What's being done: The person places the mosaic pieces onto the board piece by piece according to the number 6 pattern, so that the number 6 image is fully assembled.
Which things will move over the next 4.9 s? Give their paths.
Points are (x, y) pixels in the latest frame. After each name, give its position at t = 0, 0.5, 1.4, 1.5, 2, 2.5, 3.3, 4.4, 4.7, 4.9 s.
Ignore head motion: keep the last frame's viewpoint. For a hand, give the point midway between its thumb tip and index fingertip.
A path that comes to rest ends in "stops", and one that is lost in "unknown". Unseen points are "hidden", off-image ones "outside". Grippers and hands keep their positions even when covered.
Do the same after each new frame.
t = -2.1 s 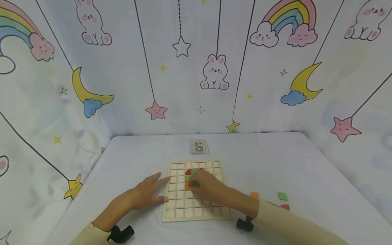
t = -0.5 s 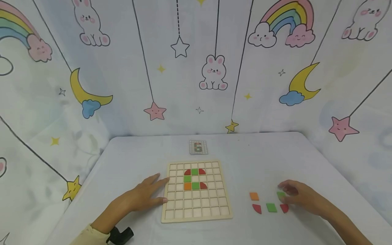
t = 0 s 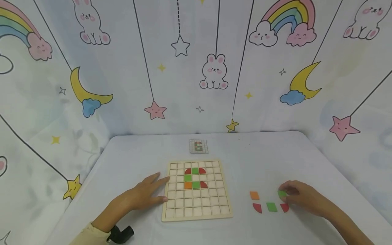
green square tile: (282, 195) (280, 193) (233, 182) (226, 184) (206, 191) stops
right hand: (283, 195) (282, 194) (234, 184) (227, 185) (207, 193) (206, 195) (236, 181) (256, 198) (255, 197) (252, 194)

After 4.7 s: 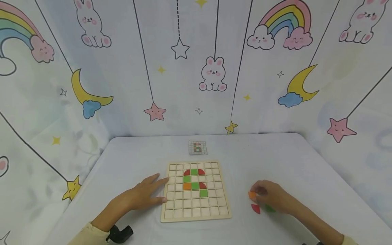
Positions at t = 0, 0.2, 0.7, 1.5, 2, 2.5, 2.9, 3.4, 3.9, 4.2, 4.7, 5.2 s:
orange square tile: (252, 195) (250, 193) (230, 186) (193, 186) (188, 191) stops
red quarter-circle tile: (283, 207) (283, 207) (283, 207) (283, 207) (283, 207) (283, 207) (283, 207) (283, 207) (283, 207) (283, 208) (282, 204) (268, 194)
right hand: (254, 197) (250, 195) (230, 187) (194, 189) (188, 195) (188, 199) (200, 201) (237, 196) (271, 200) (282, 208) (282, 207) (268, 197)

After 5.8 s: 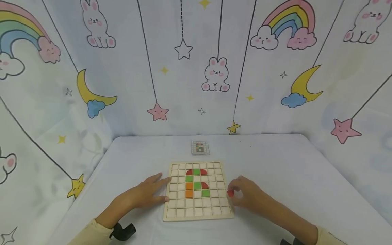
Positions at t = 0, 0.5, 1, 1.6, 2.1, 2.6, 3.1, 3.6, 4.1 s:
red quarter-circle tile: (231, 193) (210, 201) (208, 201) stops
right hand: (231, 198) (210, 208) (207, 208) (207, 208) (207, 205) (221, 197) (257, 193) (274, 205) (273, 209)

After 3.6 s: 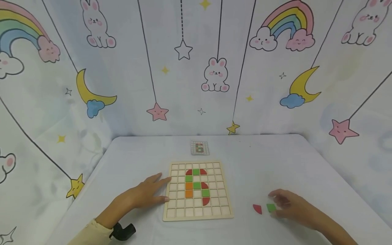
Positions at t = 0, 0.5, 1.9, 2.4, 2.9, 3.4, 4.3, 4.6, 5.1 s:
green square tile: (271, 208) (271, 207) (218, 189) (200, 199) (197, 202) stops
right hand: (273, 205) (272, 209) (217, 192) (199, 204) (198, 205) (201, 206) (247, 195) (256, 203) (260, 211)

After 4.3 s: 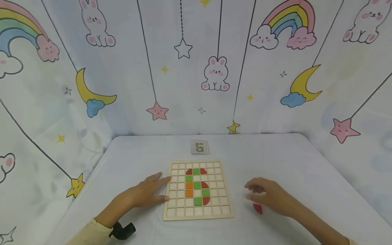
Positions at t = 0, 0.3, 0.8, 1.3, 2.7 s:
red quarter-circle tile: (258, 208) (258, 208) (257, 207) (253, 203) (192, 200)
right hand: (247, 195) (257, 202) (260, 210) (254, 207) (193, 203)

